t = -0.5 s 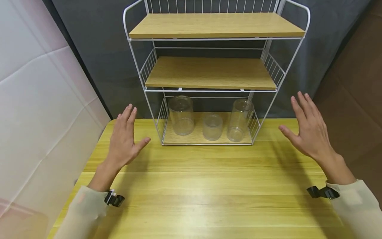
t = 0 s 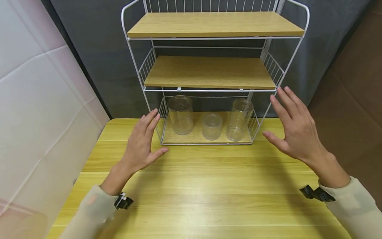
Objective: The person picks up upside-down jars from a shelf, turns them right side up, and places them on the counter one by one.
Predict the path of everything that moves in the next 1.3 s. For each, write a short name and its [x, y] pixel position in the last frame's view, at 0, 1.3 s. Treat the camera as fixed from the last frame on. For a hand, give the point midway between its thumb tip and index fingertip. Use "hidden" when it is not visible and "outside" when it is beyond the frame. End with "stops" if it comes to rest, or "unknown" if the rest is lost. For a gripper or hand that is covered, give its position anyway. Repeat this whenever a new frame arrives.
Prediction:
left hand: [156, 131] [168, 108]
right hand: [258, 114] [229, 95]

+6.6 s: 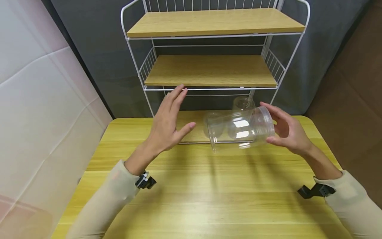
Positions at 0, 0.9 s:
wide clear plastic jar: [241, 128] [275, 147]
left hand: [183, 106] [176, 88]
right hand: [254, 122] [266, 138]

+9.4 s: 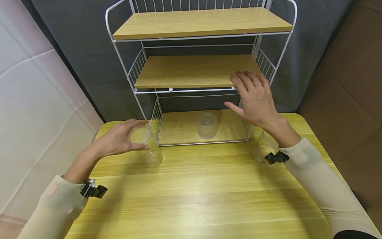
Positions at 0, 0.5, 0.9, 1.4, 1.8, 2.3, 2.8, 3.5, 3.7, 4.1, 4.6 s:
left hand: [141, 135] [149, 129] [164, 125] [181, 124] [189, 122] [194, 121] [196, 121] [198, 121] [198, 121] [197, 121] [194, 120]

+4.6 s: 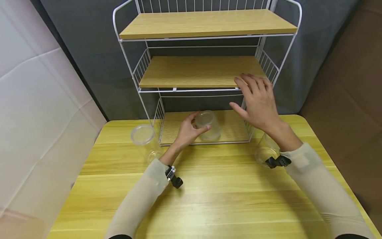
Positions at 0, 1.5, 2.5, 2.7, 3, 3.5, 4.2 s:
small frosted plastic jar: [208, 126] [215, 121] [214, 136] [213, 141] [210, 148] [208, 156] [208, 157]
left hand: [196, 120] [194, 118] [196, 141] [196, 145] [195, 151] [195, 157] [192, 153]
right hand: [224, 92] [216, 125] [209, 134] [206, 139] [202, 146] [200, 154] [202, 151]

